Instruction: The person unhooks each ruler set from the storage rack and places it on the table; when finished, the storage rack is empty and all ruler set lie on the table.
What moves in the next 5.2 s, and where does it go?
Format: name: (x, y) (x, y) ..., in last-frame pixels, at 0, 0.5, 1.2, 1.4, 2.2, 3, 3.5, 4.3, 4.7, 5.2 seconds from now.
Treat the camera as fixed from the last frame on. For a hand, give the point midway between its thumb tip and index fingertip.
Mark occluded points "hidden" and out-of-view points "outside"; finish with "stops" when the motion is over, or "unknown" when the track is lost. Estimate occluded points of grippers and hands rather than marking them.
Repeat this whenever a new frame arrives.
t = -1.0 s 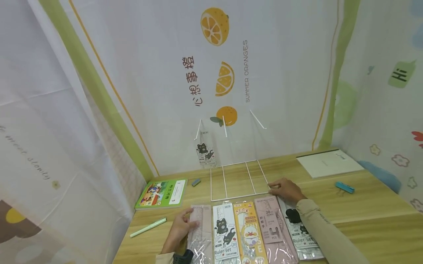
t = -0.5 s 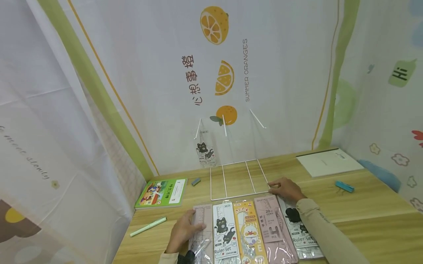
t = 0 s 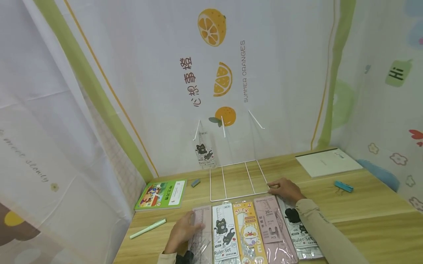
black cat ruler set in clear packet: (204, 151) (204, 151) (204, 151) (204, 151) (208, 153) (212, 160) (210, 168) (206, 174) (195, 200) (171, 241)
left hand: (198, 218) (202, 201) (197, 160) (194, 153) (195, 144) (197, 147) (196, 151) (192, 156) (184, 180) (168, 225)

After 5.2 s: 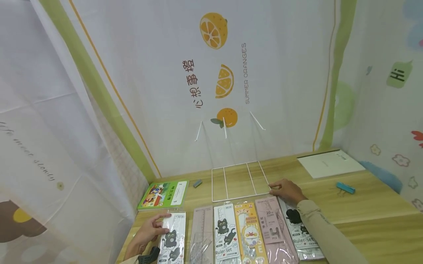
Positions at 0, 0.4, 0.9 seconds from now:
left hand: (170, 224) (178, 226) (182, 223)

